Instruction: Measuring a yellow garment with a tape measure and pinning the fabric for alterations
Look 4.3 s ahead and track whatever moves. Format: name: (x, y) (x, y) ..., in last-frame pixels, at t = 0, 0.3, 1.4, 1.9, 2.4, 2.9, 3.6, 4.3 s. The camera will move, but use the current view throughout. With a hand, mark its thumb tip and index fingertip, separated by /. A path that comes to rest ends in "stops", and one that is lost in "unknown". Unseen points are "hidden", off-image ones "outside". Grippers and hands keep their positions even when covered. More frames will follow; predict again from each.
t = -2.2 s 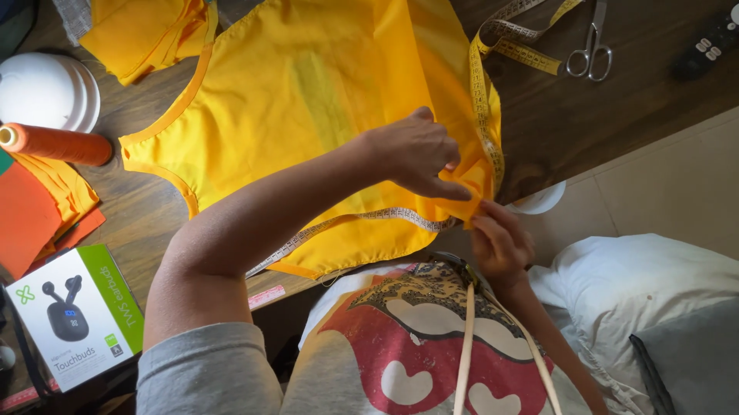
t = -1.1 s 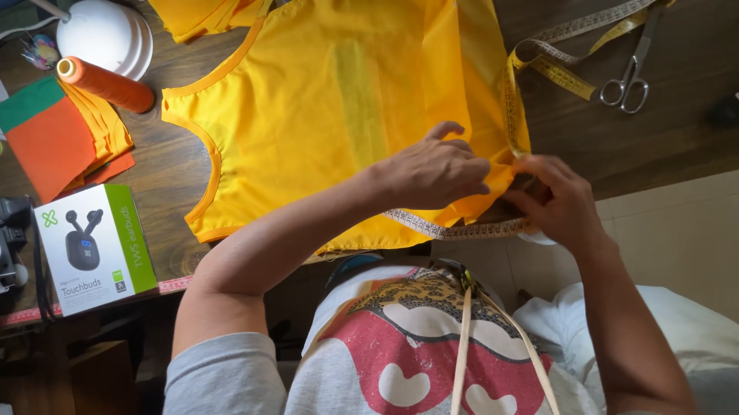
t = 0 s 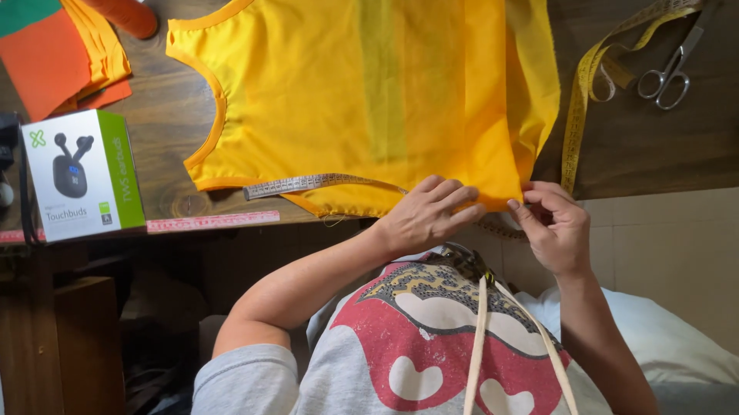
yellow sleeveless garment: (375, 92) (375, 86) (365, 86) (378, 97) (379, 108) (377, 116) (381, 105) (375, 101)
left hand: (477, 215)/(479, 209) (473, 214)/(478, 190) outside outside outside outside outside (492, 27)/outside
right hand: (509, 202)/(517, 201) (510, 211)/(524, 206) (715, 122)/(691, 86) outside outside outside outside outside

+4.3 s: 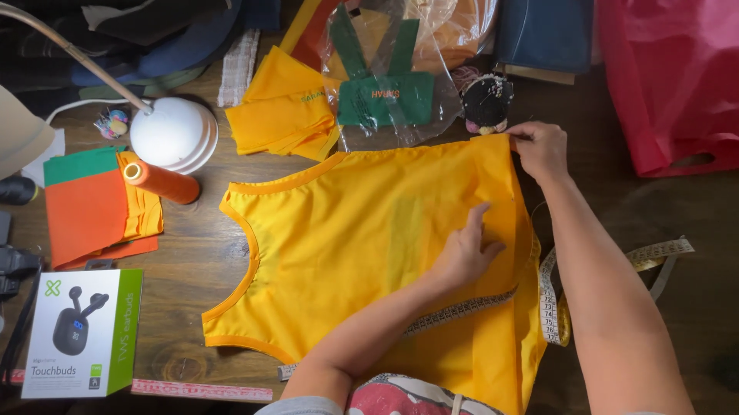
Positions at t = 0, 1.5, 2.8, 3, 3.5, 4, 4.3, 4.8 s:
left hand: (502, 248)/(488, 207) (511, 307)/(502, 254) (282, 189)/(250, 180) (251, 185)/(217, 173) (238, 190)/(234, 191) (223, 197)/(228, 203) (222, 195)/(223, 196) (248, 202)/(222, 187)
right hand: (510, 136)/(505, 128) (476, 168)/(477, 144) (513, 164)/(511, 162) (494, 131)/(500, 140) (482, 128)/(519, 116) (496, 124)/(499, 124) (491, 119)/(500, 127) (483, 130)/(493, 122)

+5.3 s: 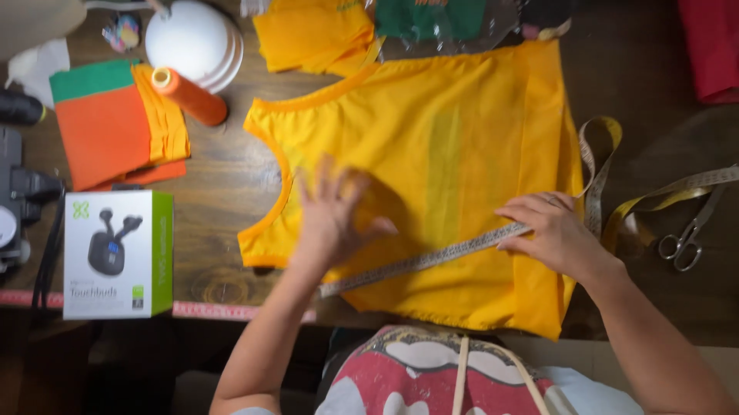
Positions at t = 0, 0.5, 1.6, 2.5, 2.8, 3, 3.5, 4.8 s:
white and yellow tape measure: (520, 228) (484, 252) (470, 259) (459, 265) (466, 261) (462, 265) (470, 260) (550, 272)
left hand: (391, 229)/(368, 175) (361, 295)/(336, 289) (249, 248)/(235, 237) (264, 246)/(238, 251) (266, 242)/(249, 254) (265, 248)/(240, 255) (251, 242)/(246, 255) (242, 251)/(236, 255)
right hand: (504, 251)/(495, 213) (524, 239)/(529, 234) (516, 244)/(520, 238) (505, 249)/(514, 247) (506, 246)/(516, 244) (505, 247)/(511, 245) (513, 244)/(517, 240) (561, 269)/(564, 267)

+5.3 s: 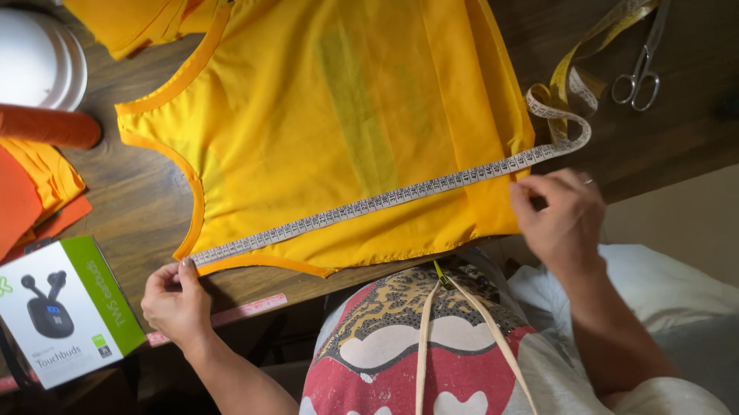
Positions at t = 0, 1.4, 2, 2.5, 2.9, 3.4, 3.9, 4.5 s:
yellow sleeveless garment: (341, 127) (342, 111) (352, 108) (356, 112) (351, 108) stops
right hand: (517, 184)/(522, 181) (511, 195)/(516, 196) (516, 220)/(534, 216) (519, 222)/(519, 220) (539, 221)/(549, 213) (512, 172)/(515, 176) (519, 174)/(520, 158) (520, 179)/(517, 159)

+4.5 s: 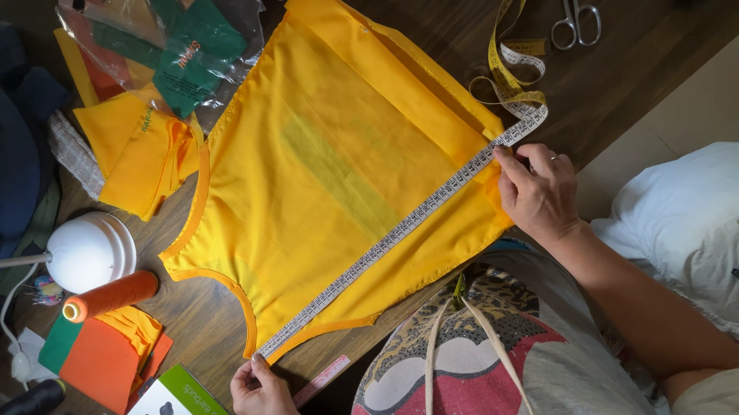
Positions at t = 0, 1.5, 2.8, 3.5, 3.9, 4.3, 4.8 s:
yellow sleeveless garment: (333, 179) (333, 179) (322, 190) stops
white and yellow tape measure: (499, 144) (403, 108) stops
left hand: (252, 355)/(254, 364) (480, 179)/(465, 160) (489, 179)/(495, 139) (487, 187)/(466, 129) (484, 153)/(483, 148) (491, 132)/(489, 131) (483, 136)/(486, 145)
right hand: (509, 165)/(497, 150) (488, 162)/(498, 159) (493, 167)/(493, 157) (513, 189)/(495, 166) (498, 197)/(496, 184) (500, 159)/(503, 144) outside

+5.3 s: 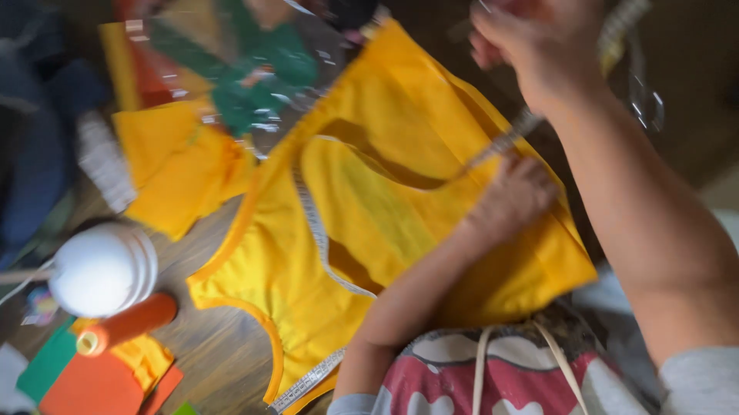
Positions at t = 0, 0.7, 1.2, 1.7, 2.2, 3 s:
sewing pin: (443, 83) (550, 220) (552, 222) (552, 220) (553, 220) (548, 226)
left hand: (539, 194)/(545, 193) (547, 207)/(532, 202) (545, 207)/(533, 205) (542, 209)/(536, 205) (544, 212)/(540, 209) (541, 209)/(532, 212)
right hand: (475, 9)/(492, 13) (560, 229)/(563, 231) (561, 230)/(563, 236) (562, 233)/(562, 239) (556, 230)/(558, 236) (551, 232)/(551, 242)

